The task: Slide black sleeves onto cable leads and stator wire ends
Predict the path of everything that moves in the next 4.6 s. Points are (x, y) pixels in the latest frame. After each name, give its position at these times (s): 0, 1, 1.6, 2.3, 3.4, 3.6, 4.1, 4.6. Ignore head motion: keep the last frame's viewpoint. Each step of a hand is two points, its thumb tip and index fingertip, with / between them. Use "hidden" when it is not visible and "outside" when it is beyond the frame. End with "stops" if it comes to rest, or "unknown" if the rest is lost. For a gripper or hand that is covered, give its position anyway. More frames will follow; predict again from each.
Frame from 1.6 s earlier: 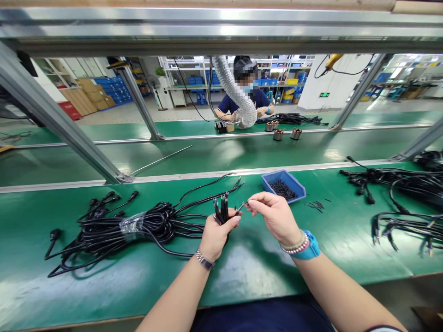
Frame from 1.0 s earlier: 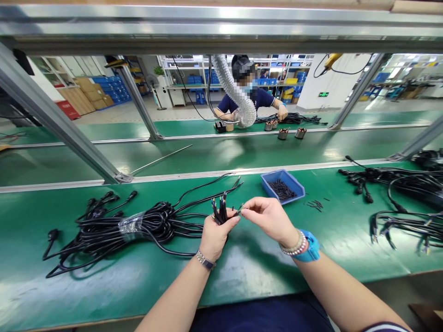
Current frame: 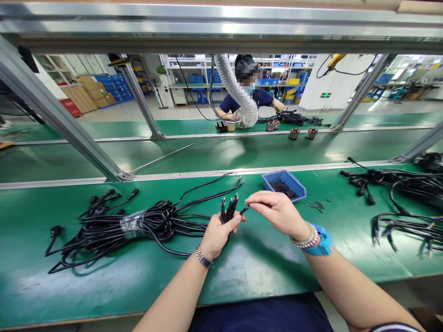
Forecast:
bundle of black power cables: (143, 224) (135, 226) (132, 225) (138, 226) (143, 225) stops
left hand: (242, 216)/(245, 222) (251, 243)/(258, 235) (238, 227)/(243, 228) (237, 214)/(240, 218) (242, 218)/(241, 223) (242, 218)/(242, 222) (242, 217)/(240, 213) (240, 216)/(237, 214)
right hand: (253, 204)/(244, 205) (209, 203)/(212, 203) (231, 165)/(231, 166) (253, 203)/(249, 203) (254, 206)/(251, 210) (251, 209)/(248, 212) (277, 183)/(274, 186) (278, 187)/(276, 188)

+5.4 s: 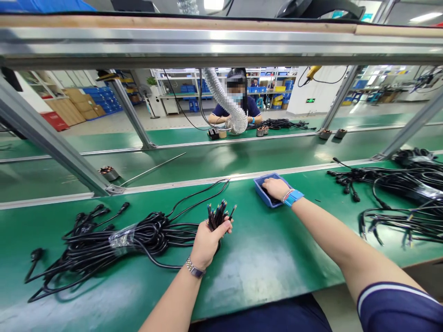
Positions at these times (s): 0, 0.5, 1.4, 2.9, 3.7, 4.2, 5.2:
bundle of black power cables: (133, 238) (134, 238) (135, 238) (129, 240) (117, 244) (127, 242) (136, 237)
left hand: (230, 221)/(231, 222) (229, 220)/(230, 221) (231, 221)/(229, 220) (238, 232)/(240, 240) (236, 242)/(241, 241) (233, 226)/(240, 221) (230, 221)/(232, 220)
right hand: (266, 187)/(265, 190) (240, 197)/(237, 193) (238, 208)/(239, 208) (237, 216)/(231, 216) (237, 193)/(231, 194) (245, 225)/(240, 227) (268, 196)/(270, 194)

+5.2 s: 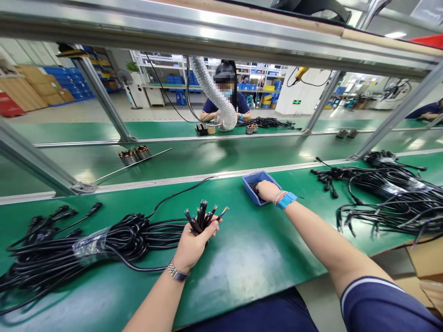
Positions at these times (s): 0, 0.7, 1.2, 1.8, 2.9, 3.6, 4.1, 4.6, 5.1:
right hand: (256, 193)/(258, 192) (258, 193)/(258, 194) (257, 193)/(259, 193) (260, 183)/(259, 185) (227, 219)/(226, 220) (232, 208)/(227, 208) (231, 210)/(226, 209) (225, 213)/(222, 215) (231, 205)/(230, 200)

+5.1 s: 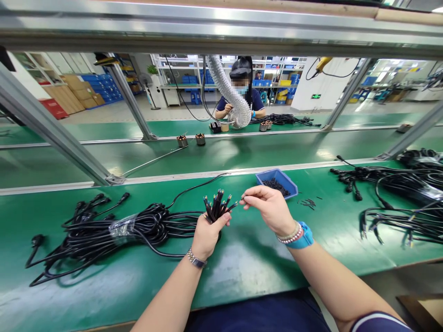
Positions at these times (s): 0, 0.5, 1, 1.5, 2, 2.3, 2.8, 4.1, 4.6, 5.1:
left hand: (230, 213)/(231, 215) (231, 214)/(231, 214) (231, 214)/(231, 219) (236, 227)/(238, 231) (233, 219)/(239, 212) (242, 226)/(243, 232) (233, 218)/(235, 216) (232, 216)/(233, 214) stops
right hand: (245, 199)/(245, 195) (243, 201)/(241, 198) (235, 209)/(232, 204) (220, 180)/(215, 177) (244, 212)/(234, 217) (260, 204)/(257, 207) (270, 186)/(269, 189) (273, 183)/(273, 186) (247, 197)/(245, 198) (244, 201)/(244, 204)

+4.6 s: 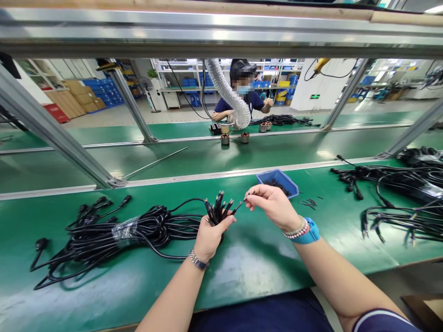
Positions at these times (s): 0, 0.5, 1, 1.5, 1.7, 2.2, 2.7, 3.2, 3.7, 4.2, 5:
left hand: (233, 216)/(233, 214) (234, 217)/(233, 213) (234, 216)/(233, 212) (231, 213)/(231, 212) (231, 214)/(231, 212) (232, 215)/(232, 213) (232, 214)/(231, 213) (232, 214)/(231, 212) (235, 216)/(234, 215) (243, 229)/(245, 229) (246, 235)/(253, 232)
right hand: (248, 198)/(246, 198) (245, 202)/(245, 204) (241, 206)/(241, 209) (244, 198)/(240, 193) (245, 196)/(240, 195) (247, 198)/(238, 196) (247, 203)/(238, 184) (246, 205)/(241, 195) (259, 205)/(259, 210) (283, 207)/(285, 212) (282, 220)/(280, 219)

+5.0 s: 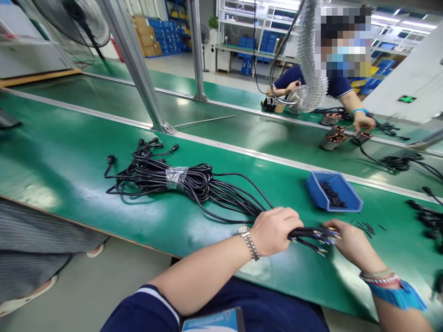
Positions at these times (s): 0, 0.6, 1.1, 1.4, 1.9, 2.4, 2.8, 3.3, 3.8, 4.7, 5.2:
bundle of black power cables: (183, 182) (188, 179) (189, 179) (190, 178) (191, 179) (191, 179) (190, 179) (190, 179) (193, 181) (232, 88) (306, 105)
left hand: (292, 231)/(301, 231) (294, 211)/(291, 212) (294, 212)/(290, 212) (294, 213)/(290, 212) (295, 213)/(289, 215) (295, 213)/(287, 217) (296, 214)/(290, 213) (295, 211)/(293, 201) (297, 215)/(299, 212) unknown
right hand: (326, 230)/(321, 228) (336, 211)/(336, 208) (332, 209)/(330, 205) (327, 210)/(326, 206) (329, 210)/(331, 186) (332, 212)/(332, 179) (310, 218)/(307, 186) (322, 208)/(315, 210) (304, 215)/(301, 216) (223, 108)/(252, 79) (307, 123)/(313, 100)

